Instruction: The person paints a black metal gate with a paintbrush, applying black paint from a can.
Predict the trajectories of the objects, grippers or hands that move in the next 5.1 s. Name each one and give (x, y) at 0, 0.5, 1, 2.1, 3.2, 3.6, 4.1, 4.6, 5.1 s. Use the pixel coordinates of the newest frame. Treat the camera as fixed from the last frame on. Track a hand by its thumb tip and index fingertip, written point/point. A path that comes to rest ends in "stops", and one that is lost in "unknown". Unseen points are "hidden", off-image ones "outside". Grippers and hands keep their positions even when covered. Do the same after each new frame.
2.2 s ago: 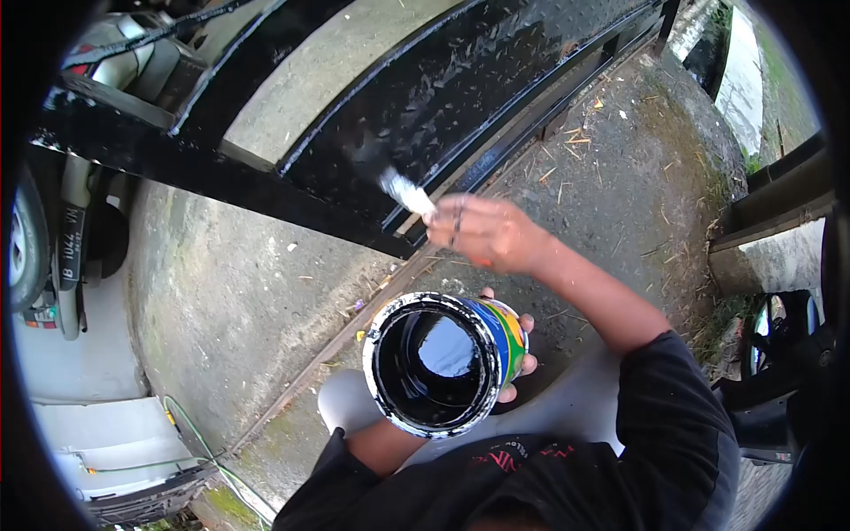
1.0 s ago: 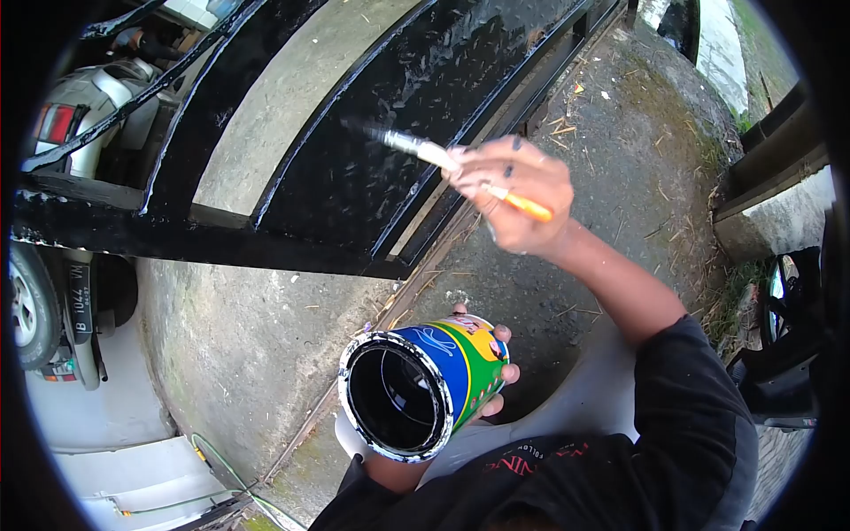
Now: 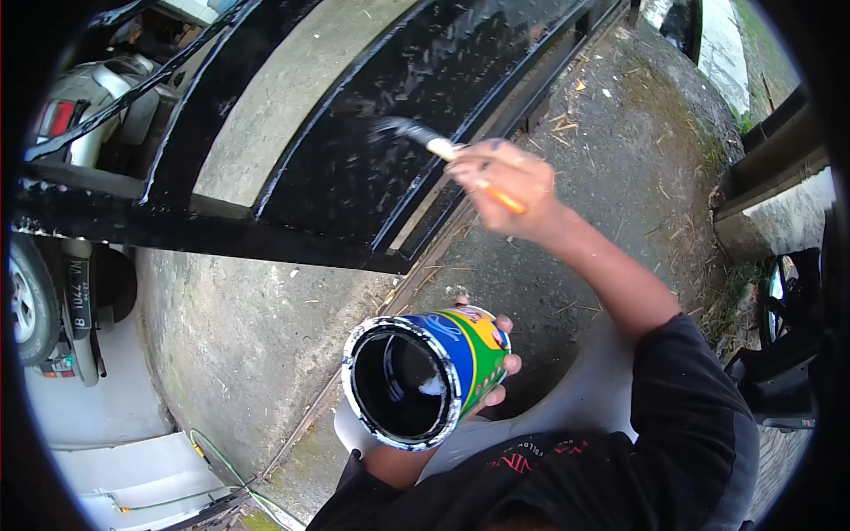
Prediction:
paintbrush with orange handle: (449, 151) (453, 126) (444, 168) (427, 210) (437, 214) (424, 225) (424, 215) (443, 226) (446, 206)
open blue, green and yellow paint can: (426, 373) (427, 363) (425, 363) (414, 367) (426, 366) (418, 368) (406, 375) (406, 365) (415, 367)
left hand: (412, 329)/(464, 296) (413, 324)/(463, 295) (407, 319)/(461, 290) (418, 313)/(455, 287) (428, 317)/(463, 291) (424, 319)/(457, 291) (415, 320)/(445, 293) (412, 313)/(445, 286) (425, 312)/(456, 287)
right hand: (467, 182)/(462, 178) (471, 157)/(467, 152) (456, 198)/(451, 193) (442, 226)/(439, 223) (455, 238)/(444, 232) (445, 244)/(437, 243) (441, 243)/(433, 243) (461, 242)/(452, 237) (469, 238)/(458, 231)

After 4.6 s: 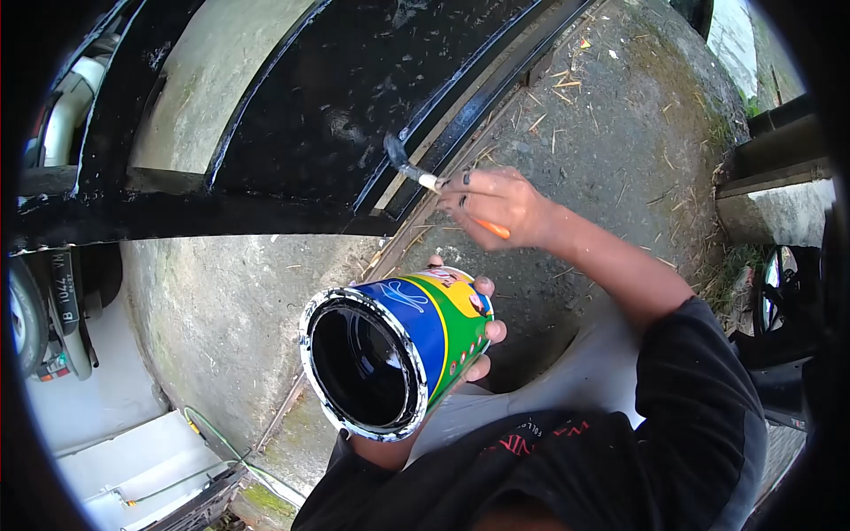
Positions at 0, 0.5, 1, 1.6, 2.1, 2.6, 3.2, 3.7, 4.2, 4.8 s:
paintbrush with orange handle: (436, 185) (439, 162) (444, 162) (433, 166) (471, 95) (423, 161) (507, 12) (466, 76) (505, 33) (520, 27)
open blue, green and yellow paint can: (393, 352) (405, 354) (410, 341) (398, 348) (399, 348) (401, 347) (407, 349) (414, 349) (421, 347) (414, 350)
left hand: (400, 289)/(438, 258) (415, 287)/(452, 258) (421, 281)/(452, 254) (409, 290)/(443, 262) (413, 287)/(444, 267) (412, 290)/(442, 264) (423, 284)/(455, 267) (429, 286)/(465, 274) (431, 288)/(466, 266) (425, 290)/(458, 265)
right hand: (456, 203)/(447, 199) (466, 199)/(454, 191) (474, 188)/(459, 184) (462, 178)/(456, 178) (474, 136)/(469, 135) (455, 176)/(446, 176) (483, 72)/(484, 68) (485, 105)/(479, 101) (504, 56)/(504, 52) (514, 52)/(506, 50)

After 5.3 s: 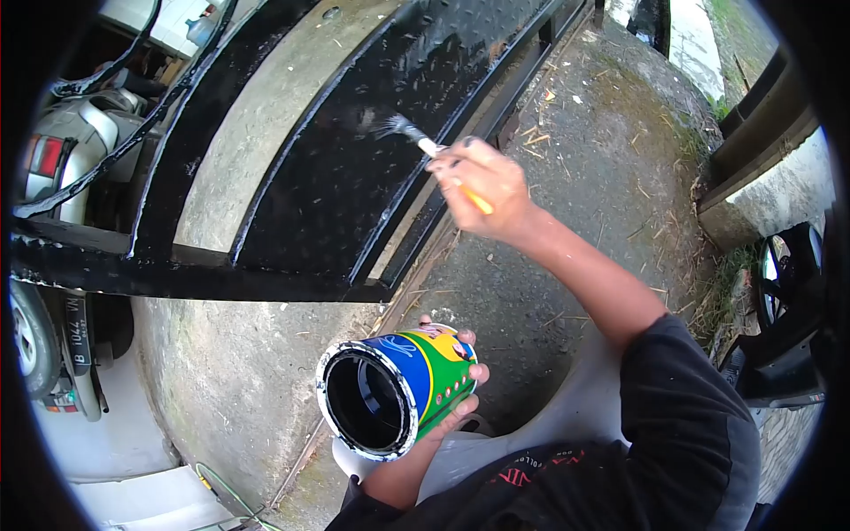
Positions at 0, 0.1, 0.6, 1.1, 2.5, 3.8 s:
paintbrush with orange handle: (434, 153) (441, 148) (460, 157) (450, 175) (483, 138) (496, 105)
right hand: (443, 177)/(436, 175) (447, 175)/(438, 172) (462, 173)/(459, 171) (454, 194)/(449, 195) (485, 150)/(481, 148) (493, 126)/(489, 128)

